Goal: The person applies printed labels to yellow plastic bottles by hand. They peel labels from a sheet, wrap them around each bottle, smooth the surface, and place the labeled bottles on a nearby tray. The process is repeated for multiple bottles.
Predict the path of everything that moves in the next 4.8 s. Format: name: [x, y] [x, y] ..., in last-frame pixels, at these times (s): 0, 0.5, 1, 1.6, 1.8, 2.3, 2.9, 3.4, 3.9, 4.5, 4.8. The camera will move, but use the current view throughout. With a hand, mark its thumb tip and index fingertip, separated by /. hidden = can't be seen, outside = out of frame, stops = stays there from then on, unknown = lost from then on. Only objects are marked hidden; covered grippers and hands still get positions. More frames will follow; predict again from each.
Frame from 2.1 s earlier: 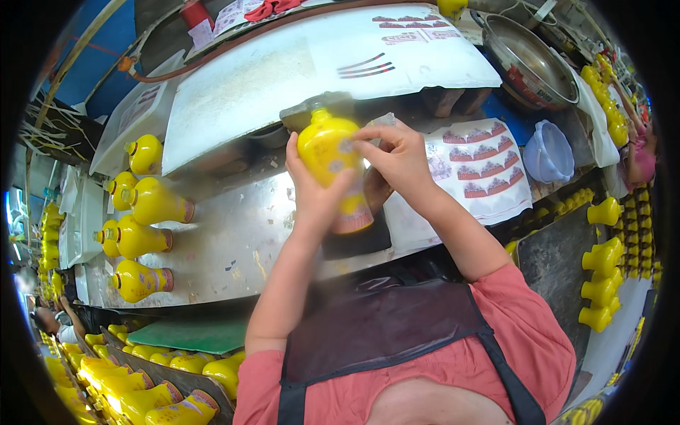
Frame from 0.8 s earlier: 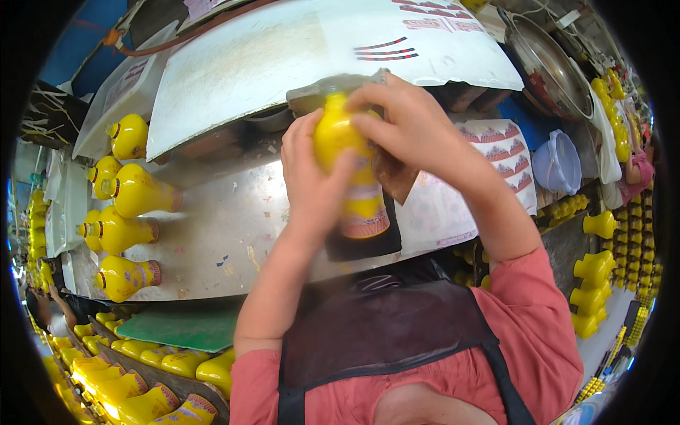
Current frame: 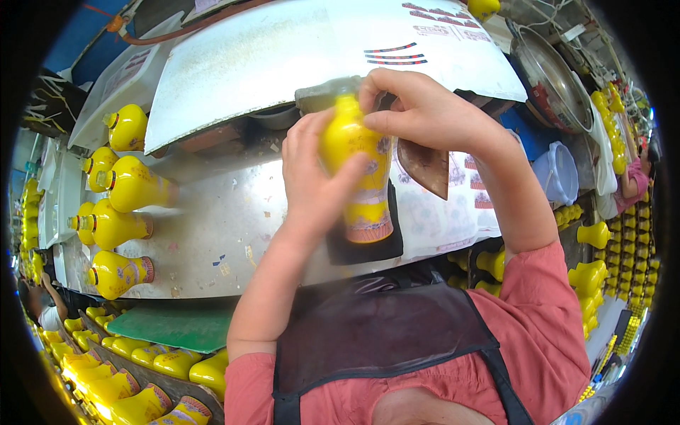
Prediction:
brown scraper card: [424, 168] [406, 168] [421, 205] [446, 258] [467, 259] [475, 252] hidden hidden hidden [412, 193] [403, 152]
purple floral decal: [369, 161] [368, 161] [371, 176] [395, 227] [408, 231] [417, 239] [555, 84] [546, 80] [534, 75] [367, 172] [363, 162]
left hand: [362, 159]/[333, 116] [355, 153]/[332, 115] [357, 164]/[356, 159] [387, 206]/[386, 209] [388, 214]/[386, 215] [394, 225]/[388, 220] [347, 167]/[301, 127] [346, 170]/[305, 130] [348, 168]/[308, 126] [358, 182]/[305, 137] [359, 182]/[306, 141]
right hand: [370, 121]/[363, 105] [372, 119]/[368, 107] [390, 167]/[393, 158] [415, 209]/[417, 192] [436, 199]/[437, 195] [444, 194]/[446, 180] [570, 69]/[563, 64] [559, 81]/[560, 83] [551, 66]/[546, 59] [365, 145]/[361, 135] [359, 97]/[368, 90]

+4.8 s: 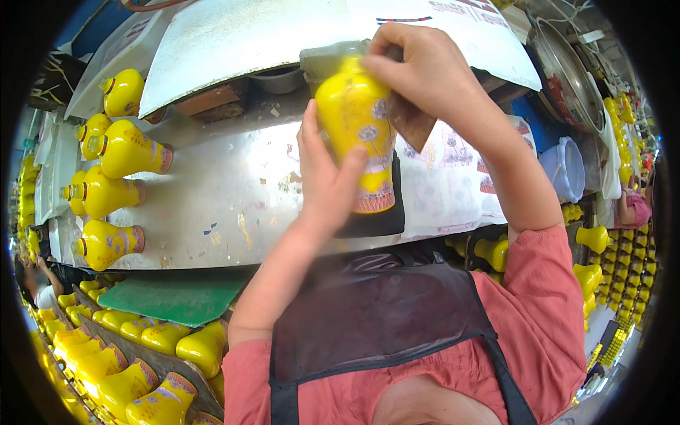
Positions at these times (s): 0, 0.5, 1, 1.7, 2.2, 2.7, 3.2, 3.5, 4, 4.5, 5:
brown scraper card: [412, 122] [409, 112] [422, 146] [410, 198] [412, 200] [410, 204] [406, 211] [415, 204] [410, 204] [409, 202] [424, 118]
left hand: [363, 150]/[309, 105] [362, 151]/[307, 105] [363, 143]/[311, 91] [350, 148]/[298, 101] [354, 152]/[340, 91] stops
right hand: [369, 60]/[379, 55] [361, 54]/[375, 57] [378, 86]/[358, 65] [378, 149]/[393, 87] [382, 149]/[397, 88] [378, 155]/[396, 94] [373, 169]/[397, 100] [389, 150]/[400, 96] [381, 150]/[396, 95] [381, 151]/[397, 94] [436, 106]/[424, 92]

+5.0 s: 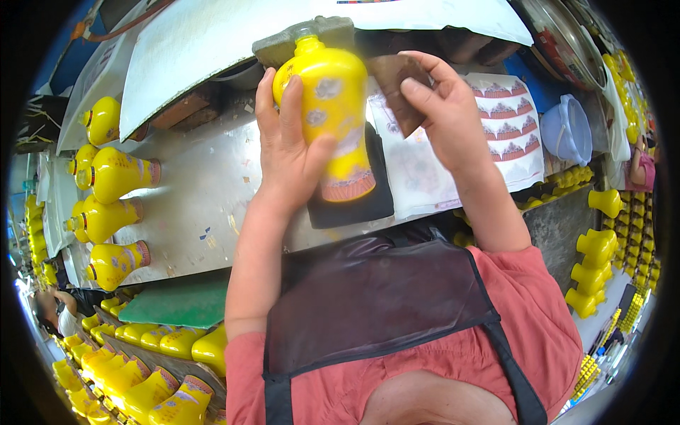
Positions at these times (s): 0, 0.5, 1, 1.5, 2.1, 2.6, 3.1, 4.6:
brown scraper card: [398, 90] [388, 92] [385, 173] [403, 160] [410, 155] [400, 127] [401, 153] [401, 136]
purple floral decal: [324, 114] [320, 115] [322, 113] [344, 107] [353, 102] [367, 99] [341, 110] [338, 112]
left hand: [329, 136]/[301, 76] [326, 137]/[266, 77] [324, 132]/[259, 83] [271, 151]/[249, 86] [290, 140]/[280, 98] [233, 135]/[279, 94] [339, 133]/[286, 88] [335, 98]/[296, 60]
right hand: [408, 75]/[395, 61] [400, 84]/[394, 63] [345, 124]/[366, 65] [363, 109]/[375, 59] [373, 105]/[377, 71] [385, 62]/[360, 98] [378, 98]/[372, 57] [357, 98]/[322, 65]

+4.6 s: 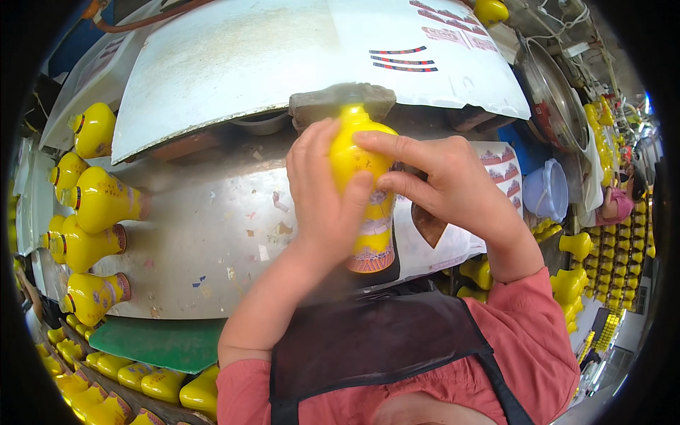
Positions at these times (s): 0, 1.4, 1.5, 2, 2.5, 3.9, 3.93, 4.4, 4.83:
yellow bottle: [362, 182] [362, 181] [360, 183] [356, 181] [355, 182] [347, 178] [346, 178] [348, 176] [353, 173]
brown scraper card: [428, 221] hidden hidden hidden hidden [378, 207] [376, 217] [357, 253] [373, 228]
purple floral decal: [372, 189] [368, 185] [366, 183] [366, 173] [350, 185] [337, 180] [336, 180] [368, 169] [385, 166]
left hand: [371, 175]/[333, 124] [339, 125]/[337, 110] [326, 126]/[331, 111] [302, 137]/[320, 118] [311, 145]/[318, 122] [374, 244]/[310, 167] [371, 250]/[313, 171] [363, 238]/[323, 184] [361, 241]/[327, 190]
right hand: [390, 177]/[363, 138] [371, 283]/[356, 278] [381, 228]/[353, 213] [377, 229]/[351, 230] [394, 232]/[378, 237] [393, 227]/[393, 223] [394, 233]/[394, 232] [384, 258]/[384, 266] [385, 253]/[381, 246]

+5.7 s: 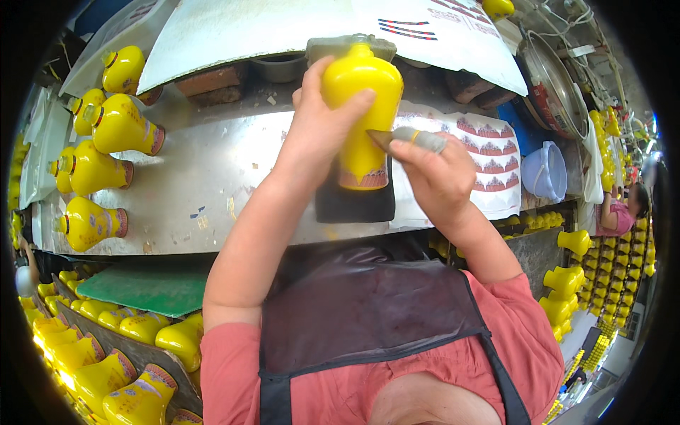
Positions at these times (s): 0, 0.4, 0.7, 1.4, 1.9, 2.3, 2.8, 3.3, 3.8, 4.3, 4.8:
yellow bottle: [362, 112] [359, 113] [355, 114] [359, 116] [346, 122] [330, 118] [333, 119] [340, 117] [353, 113] [359, 115] [360, 117]
brown scraper card: [381, 140] [397, 100] [405, 82] [364, 45] [368, 69] [375, 86] [385, 110] [369, 114] [387, 109] [383, 59] [386, 49]
purple floral decal: [383, 120] [381, 126] [367, 122] [371, 116] [336, 119] [306, 128] [310, 129] [314, 119] [356, 110] [370, 112] [368, 117]
left hand: [362, 85]/[330, 62] [335, 78]/[321, 68] [366, 115]/[313, 78] [356, 67]/[337, 61] [305, 64]/[331, 66] [302, 73]/[334, 73] [313, 72]/[341, 72] [307, 68]/[348, 67] [336, 82]/[317, 65] [364, 109]/[326, 63] [339, 68]/[338, 63]
right hand: [398, 164]/[391, 154] [400, 102]/[404, 77] [403, 79]/[405, 58] [368, 35]/[362, 22] [391, 101]/[389, 94] [372, 198]/[364, 186] [398, 122]/[401, 98] [382, 124]/[387, 100] [392, 122]/[402, 101] [386, 47]/[383, 33] [387, 52]/[383, 37]

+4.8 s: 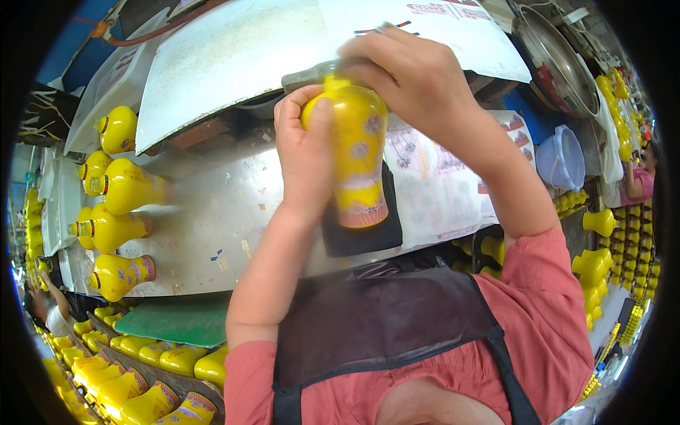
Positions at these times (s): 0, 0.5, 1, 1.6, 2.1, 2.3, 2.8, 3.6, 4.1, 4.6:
yellow bottle: [352, 148] [349, 145] [350, 146] [340, 140] [335, 142] [335, 145] [339, 148] [346, 147] [352, 147] [344, 171]
brown scraper card: [361, 73] [372, 90] [381, 107] [342, 190] [416, 173] [459, 159] [416, 94] [409, 92] [427, 85] [478, 209]
purple floral decal: [360, 147] [356, 142] [354, 146] [348, 137] [357, 165] hidden hidden hidden hidden hidden
thin red and blue decal strip: [396, 42] [396, 42] [396, 42] [396, 42] [396, 42] [396, 42] [396, 42] [376, 47] [391, 86] [421, 195]
left hand: [319, 102]/[320, 93] [326, 96]/[323, 88] [305, 94]/[324, 91] [280, 111]/[330, 103] [328, 141]/[307, 110] [334, 152]/[278, 110] [359, 160]/[290, 111] [336, 134]/[286, 95] [335, 114]/[319, 86] [395, 153]/[400, 163]
right hand: [363, 77]/[355, 60] [371, 209]/[360, 205] [392, 101]/[396, 81] [365, 211]/[356, 204] [421, 169]/[411, 152] [452, 126]/[441, 130] [410, 58]/[409, 58] [389, 55]/[390, 56] [401, 51]/[401, 54] [434, 150]/[433, 145]

